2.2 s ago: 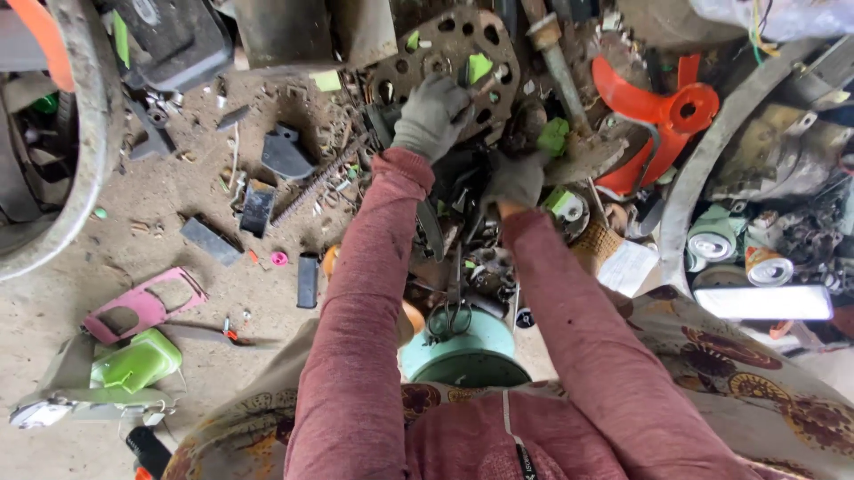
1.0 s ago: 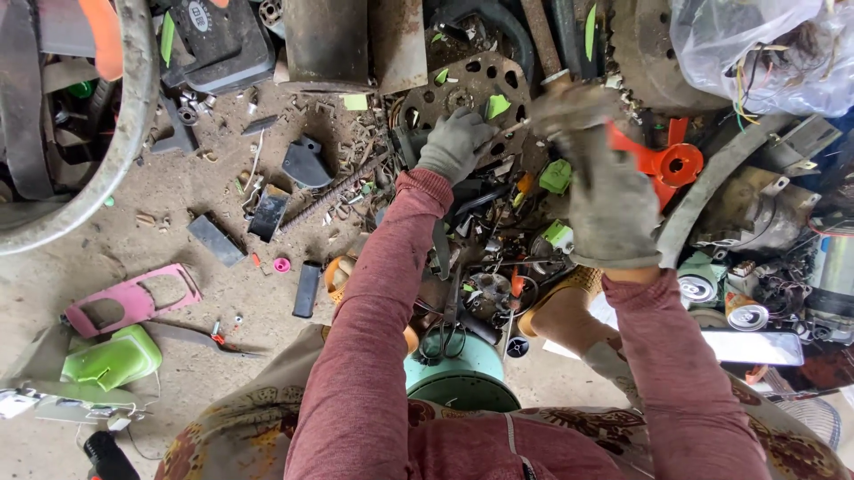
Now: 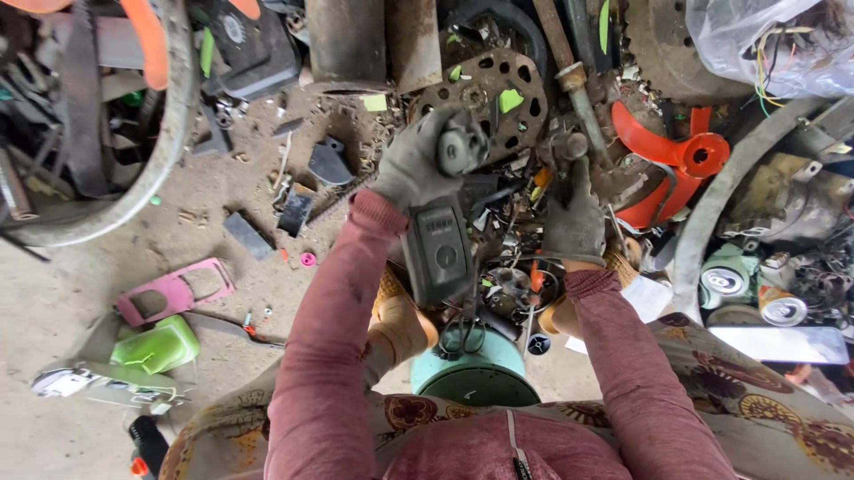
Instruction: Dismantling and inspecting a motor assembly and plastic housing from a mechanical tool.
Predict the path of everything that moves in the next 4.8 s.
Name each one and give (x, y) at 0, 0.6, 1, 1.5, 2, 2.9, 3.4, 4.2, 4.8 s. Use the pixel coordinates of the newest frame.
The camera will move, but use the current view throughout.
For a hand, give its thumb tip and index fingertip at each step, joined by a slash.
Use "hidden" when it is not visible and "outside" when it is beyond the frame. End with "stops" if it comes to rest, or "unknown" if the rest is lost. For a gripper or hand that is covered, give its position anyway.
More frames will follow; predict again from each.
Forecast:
dark grey Senko fan base housing: (438, 224) (470, 338) (469, 403) (415, 367) (355, 296) (362, 277) (349, 253) (301, 245) (300, 242)
orange-handled screwdriver: (536, 280) (536, 280) (536, 280) (536, 280) (553, 278) (531, 284) (463, 353) (424, 351) (446, 309)
metal hammer with steel tube handle: (566, 167) (544, 192) (531, 207) (515, 226) stops
left hand: (452, 180)/(455, 111) (496, 294)/(510, 164) (497, 337)/(482, 220) (381, 275)/(358, 224) (284, 256)/(279, 211) (332, 264)/(301, 192) (335, 257)/(295, 201) (306, 263)/(235, 209) (311, 258)/(239, 211)
right hand: (551, 196)/(584, 156) (530, 276)/(546, 267) (508, 292)/(533, 273) (543, 232)/(543, 201) (567, 291)/(575, 271) (614, 301)/(619, 262) (581, 366)/(586, 316) (519, 374)/(528, 287) (538, 305)/(537, 285)

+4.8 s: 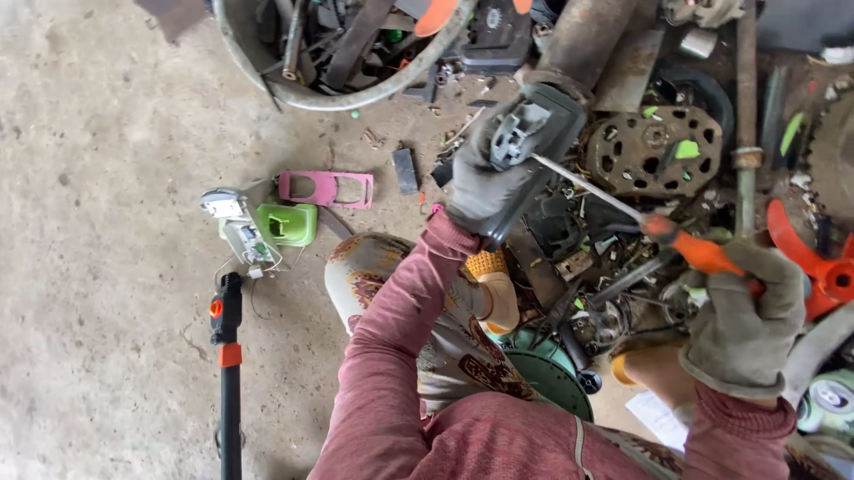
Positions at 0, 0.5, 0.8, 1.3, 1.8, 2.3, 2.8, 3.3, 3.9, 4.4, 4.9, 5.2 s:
dark grey Senko fan base housing: (534, 147) (534, 139) (534, 136) (526, 134) (531, 135) (532, 133) (531, 129) (542, 139) (595, 177) (580, 170) stops
orange-handled screwdriver: (657, 227) (655, 216) (653, 217) (640, 219) (648, 220) (641, 216) (635, 218) (657, 227) (696, 280) (685, 265) (666, 273) (677, 270)
left hand: (531, 165)/(512, 101) (533, 159)/(514, 90) (534, 159)/(517, 92) (521, 160)/(510, 100) (534, 161)/(514, 96) (535, 159)/(513, 95) (533, 160)/(512, 90) (540, 171)/(531, 117) (598, 211)/(593, 154) (580, 204)/(573, 146) (576, 206)/(576, 137) (581, 200)/(573, 139)
right hand: (726, 270)/(734, 253) (705, 260)/(728, 257) (731, 255)/(723, 239) (702, 269)/(713, 248) (732, 248)/(720, 226) (723, 254)/(731, 225) (710, 258)/(712, 228) (741, 258)/(724, 253) (765, 341)/(786, 326) (776, 304)/(769, 277) (716, 324)/(716, 292) (741, 324)/(760, 309)

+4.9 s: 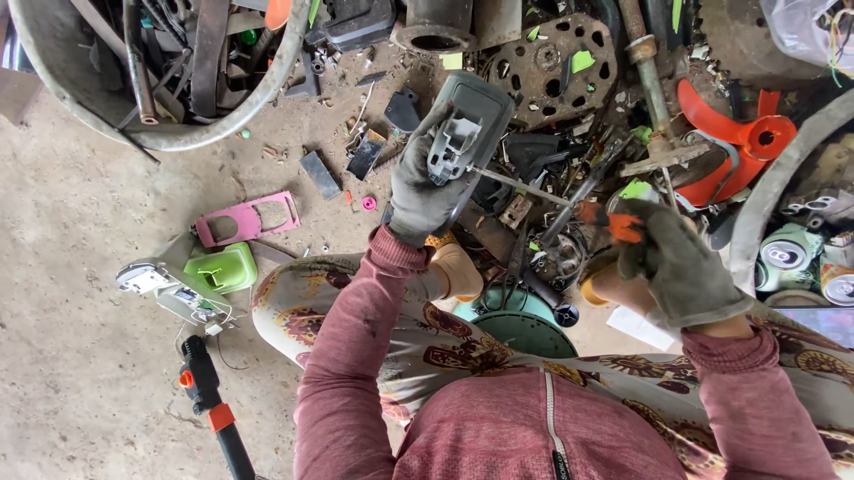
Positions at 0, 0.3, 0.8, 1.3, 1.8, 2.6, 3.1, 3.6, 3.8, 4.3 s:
left hand: (473, 180)/(448, 110) (476, 172)/(446, 113) (474, 176)/(461, 136) (470, 172)/(444, 108) (471, 170)/(448, 116) (475, 172)/(447, 111) (471, 171)/(448, 112) stops
right hand: (640, 246)/(631, 216) (658, 243)/(670, 224) (659, 240)/(659, 210) (650, 230)/(645, 201) (651, 232)/(643, 223) (651, 221)/(649, 190) (642, 233)/(644, 201) (655, 228)/(642, 221) (644, 240)/(659, 233) (651, 233)/(672, 204)

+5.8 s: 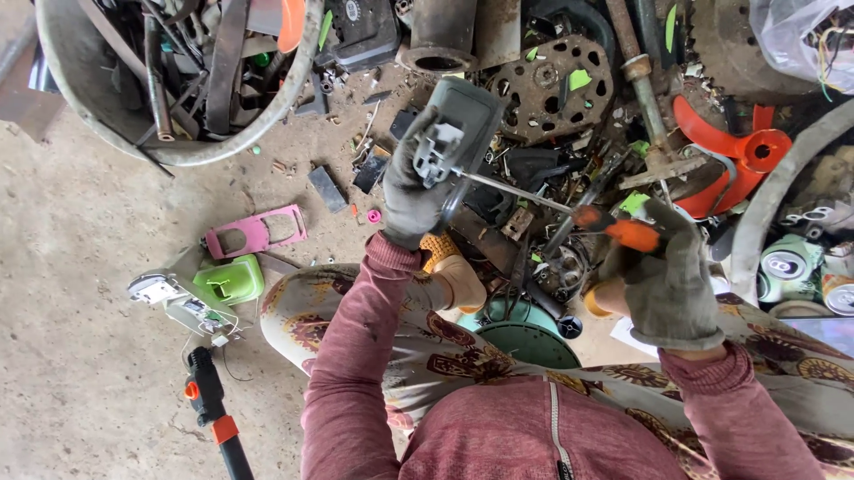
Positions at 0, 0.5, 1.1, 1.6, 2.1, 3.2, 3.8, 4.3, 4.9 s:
dark grey Senko fan base housing: (456, 137) (454, 135) (448, 133) (482, 153) (500, 167) (482, 198) (476, 228) (483, 227) (485, 214)
orange-handled screwdriver: (582, 215) (579, 216) (572, 225) (575, 230) hidden (569, 264) stops
left hand: (462, 173)/(432, 115) (462, 169)/(427, 107) (458, 170)/(418, 108) (498, 199)/(474, 140) (510, 225)/(496, 149) (510, 211)/(506, 157) (516, 222)/(494, 155) (522, 226)/(501, 152) (522, 216)/(506, 149)
right hand: (672, 243)/(670, 214) (613, 279)/(636, 261) (611, 262)/(617, 238) (587, 221)/(592, 197) (504, 224)/(510, 211) (531, 261)/(515, 241) (534, 251)/(509, 239) (508, 231)/(523, 219) (510, 242)/(500, 201)

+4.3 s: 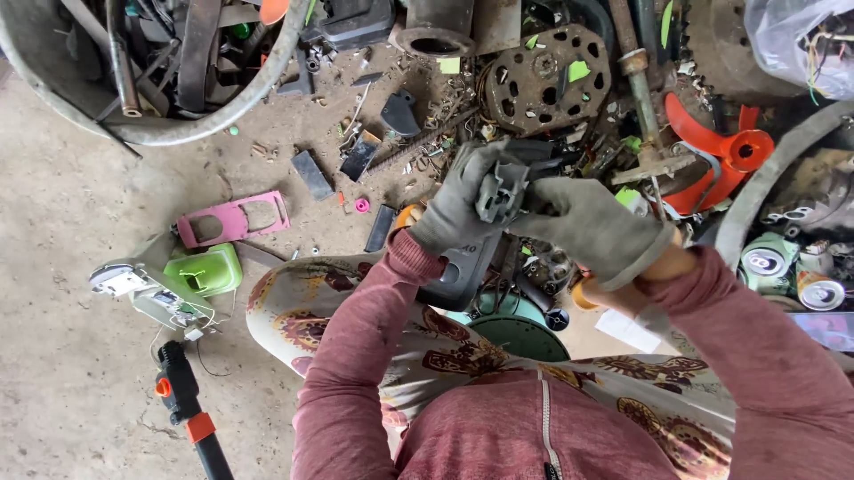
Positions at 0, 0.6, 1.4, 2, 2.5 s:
dark grey Senko fan base housing: (483, 220) (484, 206) (492, 196) (470, 233) (465, 201)
left hand: (521, 219)/(505, 142) (522, 209)/(511, 139) (526, 233)/(529, 162) (506, 218)/(495, 136) (471, 181)/(442, 98)
right hand: (511, 224)/(524, 212) (509, 235)/(499, 194) (528, 252)/(507, 238) (513, 227)/(516, 225) (557, 213)/(585, 165)

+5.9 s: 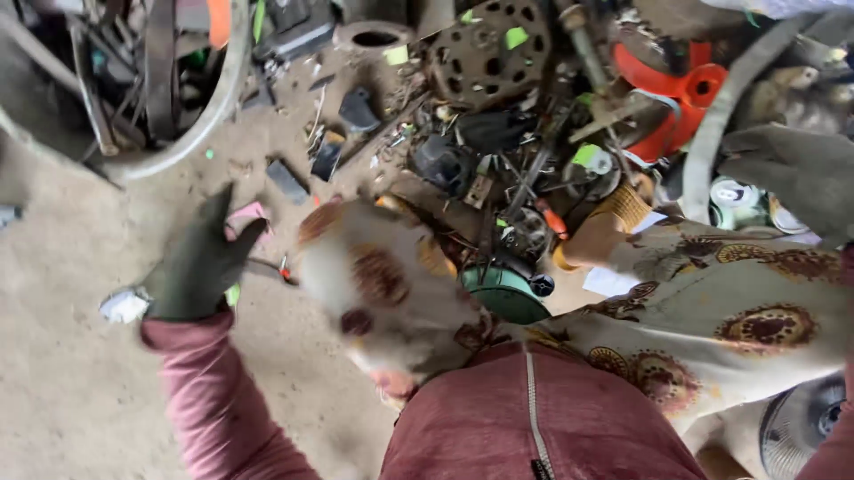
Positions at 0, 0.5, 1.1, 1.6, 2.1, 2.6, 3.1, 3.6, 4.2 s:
rounded black plastic cover: (440, 163) (440, 163) (468, 188) (480, 163) (472, 193) (463, 153) (471, 163) (545, 127) (507, 140)
long angular black plastic piece: (491, 129) (491, 129) (491, 129) (509, 132) (519, 149) (544, 123) (499, 122) (575, 103) (524, 121)
left hand: (271, 225)/(238, 180) (457, 158)/(458, 145) (452, 176)/(455, 161) (469, 176)/(471, 165) (477, 205)/(472, 198) (461, 157)/(457, 126) (446, 139)/(448, 134) (465, 174)/(455, 161) (494, 153)/(500, 129)

